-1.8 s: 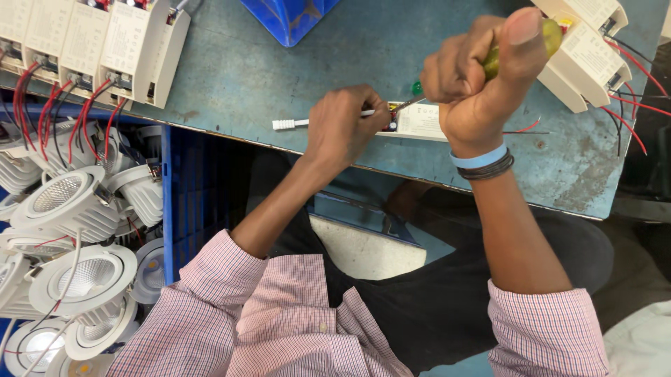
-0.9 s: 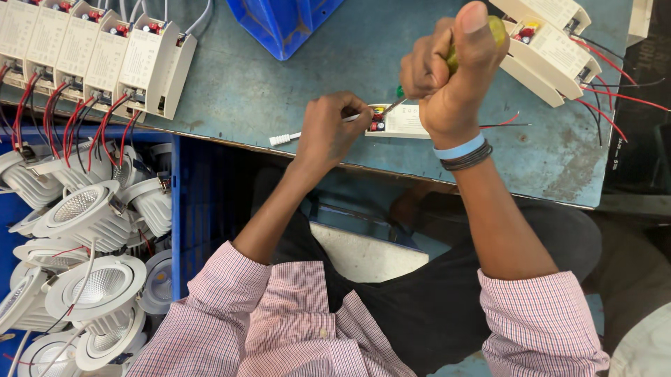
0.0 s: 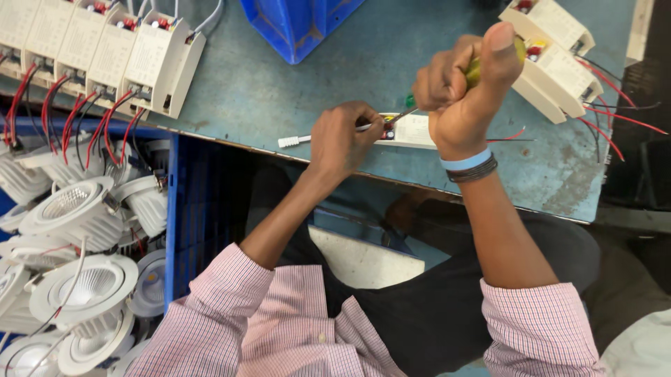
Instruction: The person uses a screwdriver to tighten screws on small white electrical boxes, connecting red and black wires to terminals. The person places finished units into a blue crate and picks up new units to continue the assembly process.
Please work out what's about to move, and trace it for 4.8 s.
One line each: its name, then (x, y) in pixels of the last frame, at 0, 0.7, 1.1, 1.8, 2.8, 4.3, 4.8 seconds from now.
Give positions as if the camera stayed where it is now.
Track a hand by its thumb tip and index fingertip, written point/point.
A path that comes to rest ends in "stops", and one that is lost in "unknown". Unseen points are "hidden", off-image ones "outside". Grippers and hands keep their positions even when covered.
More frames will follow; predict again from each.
yellow-handled screwdriver: (470, 75) (517, 51) (515, 51) (486, 65) (480, 73) (475, 88) (475, 92)
white electrical box with red and black wires: (417, 131) (407, 141) (165, 89) (7, 14) outside outside outside
short white connector cable: (325, 135) (319, 158) hidden hidden hidden hidden hidden
left hand: (379, 123)/(374, 121) (401, 159)/(402, 120) (188, 112)/(129, 74) outside outside outside outside
right hand: (513, 44)/(468, 97) (483, 64)/(509, 60) (479, 64)/(500, 63) (460, 83)/(488, 78) (460, 90)/(483, 82) (454, 105)/(485, 105) (449, 107)/(469, 95)

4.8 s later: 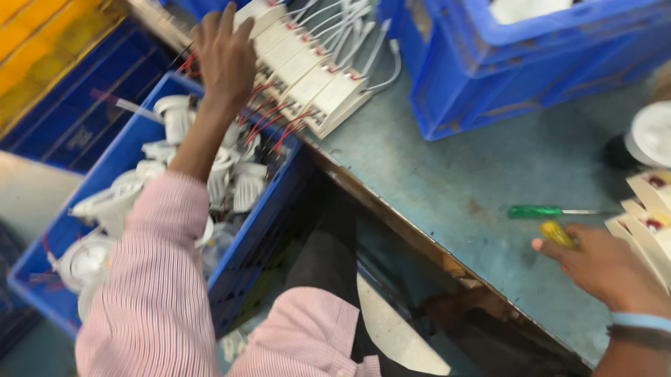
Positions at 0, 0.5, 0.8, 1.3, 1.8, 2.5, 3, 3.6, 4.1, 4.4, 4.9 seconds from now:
yellow-handled screwdriver: (563, 239) outside outside outside (665, 255) outside (670, 260) (546, 253) outside outside outside
white electrical box with red and black wires: (655, 247) (655, 247) (655, 251) (636, 240) (635, 238) (646, 238) (637, 234) (518, 243) (516, 235) stops
green-handled screwdriver: (554, 212) (554, 212) (554, 212) (554, 212) hidden hidden hidden (527, 193) (488, 158) (488, 157) (485, 154)
left hand: (248, 40)/(247, 20) (469, 224)/(476, 241) outside (630, 202)/(629, 174) (586, 173)/(590, 164) (595, 195)/(624, 180) (583, 199)/(625, 182) (508, 185)/(504, 178) (458, 155)/(456, 151) (459, 164)/(463, 152) (461, 155)/(461, 143)
right hand: (532, 240)/(555, 239) outside (639, 281)/outside (615, 271)/outside (630, 270)/outside (624, 270)/outside (617, 273)/outside (545, 249)/(553, 242) outside outside outside

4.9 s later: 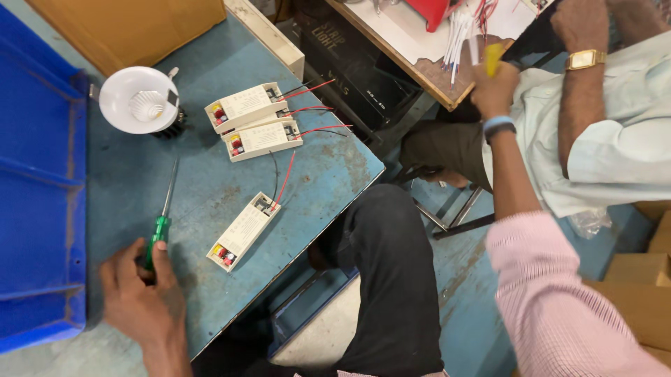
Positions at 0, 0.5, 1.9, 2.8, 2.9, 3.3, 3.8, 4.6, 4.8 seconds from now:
yellow-handled screwdriver: (493, 65) (296, 304) (312, 221) (235, 192) (235, 190) (229, 195) (239, 183) (251, 171) (233, 187)
short white connector cable: (474, 52) (214, 340) (201, 325) (203, 306) stops
left hand: (157, 250)/(142, 248) (259, 316)/(255, 290) (219, 283)/(217, 279) (226, 261)/(222, 255) (224, 259)/(222, 255) (221, 260)/(221, 256) (221, 259)/(221, 256) (227, 255)/(221, 253) (231, 254)/(224, 255)
right hand: (472, 56)/(474, 65) (299, 321)/(284, 293) (312, 204)/(317, 221) (246, 167)/(259, 196) (247, 165)/(260, 194) (237, 172)/(256, 197) (236, 164)/(250, 184) (284, 117)/(258, 176) (237, 163)/(247, 184)

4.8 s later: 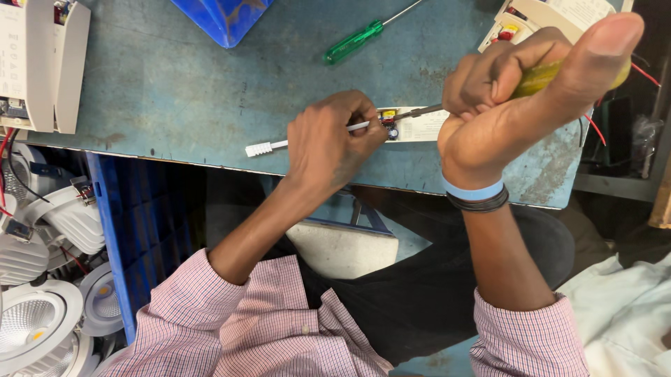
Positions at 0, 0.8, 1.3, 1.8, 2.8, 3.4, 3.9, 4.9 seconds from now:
yellow-handled screwdriver: (520, 85) (518, 85) (516, 86) (516, 84) (520, 87) (512, 86) (526, 92) (506, 80)
short white connector cable: (309, 137) (308, 135) (310, 134) (313, 136) (317, 140) (321, 140) (325, 145) (316, 135)
left hand: (375, 127)/(368, 120) (377, 122)/(368, 123) (377, 122)/(365, 122) (376, 121)/(369, 118) (377, 118)/(373, 117) (384, 117)/(380, 116) (382, 127)/(377, 120) (393, 130)/(394, 122)
right hand: (615, 74)/(512, 95) (601, 76)/(508, 98) (607, 74)/(511, 103) (608, 69)/(509, 96) (595, 81)/(518, 74) (607, 62)/(503, 101) (646, 81)/(513, 108) (577, 48)/(505, 76)

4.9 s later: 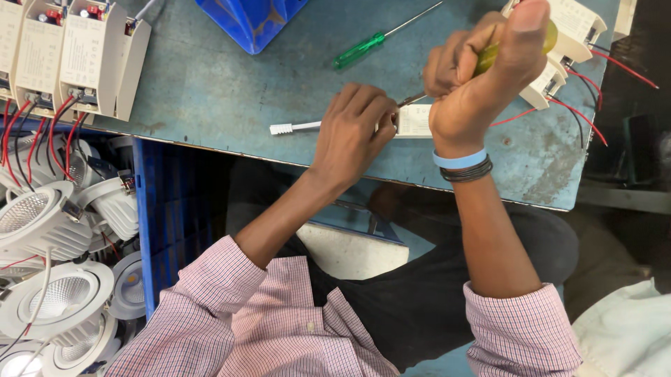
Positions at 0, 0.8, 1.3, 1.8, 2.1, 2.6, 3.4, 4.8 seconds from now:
yellow-handled screwdriver: (480, 63) (470, 68) (471, 64) (443, 66) (374, 50) (347, 41) (372, 46) (360, 31)
short white connector cable: (320, 125) (359, 128) (367, 129) hidden hidden hidden hidden hidden
left hand: (389, 121)/(389, 112) (378, 119)/(381, 113) (381, 118)/(382, 113) (355, 128)/(354, 115) (330, 122)/(330, 110) (324, 111)/(326, 102) (322, 118)/(324, 113) (337, 99)/(332, 95)
right hand: (533, 25)/(484, 64) (513, 27)/(468, 74) (510, 23)/(465, 73) (371, 69)/(400, 36) (356, 54)/(360, 44) (318, 57)/(325, 44) (334, 44)/(340, 33) (341, 38)/(342, 36)

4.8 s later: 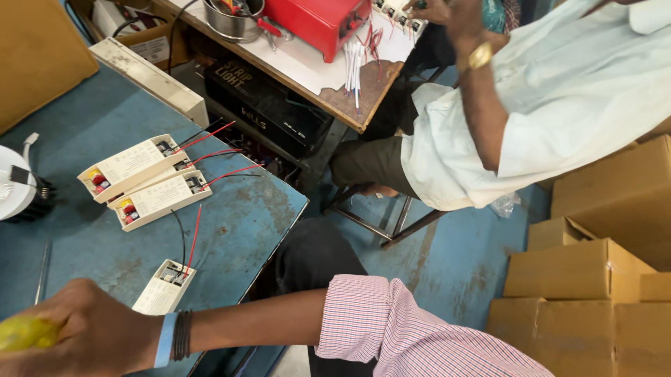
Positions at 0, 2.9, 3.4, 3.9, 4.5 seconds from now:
yellow-handled screwdriver: (26, 335) outside (215, 246) (193, 264) (188, 269)
white electrical box with red and black wires: (157, 297) (157, 297) (153, 316) (147, 311) (150, 325)
left hand: (125, 337)/(118, 340) (111, 351)/(89, 349) (113, 350)/(99, 344) (107, 342)/(100, 338) (163, 342)/(119, 323)
right hand: (8, 372)/(19, 354) (418, 14)/outside (201, 280)/(199, 264) (178, 299)/(174, 278) (183, 289)/(165, 281)

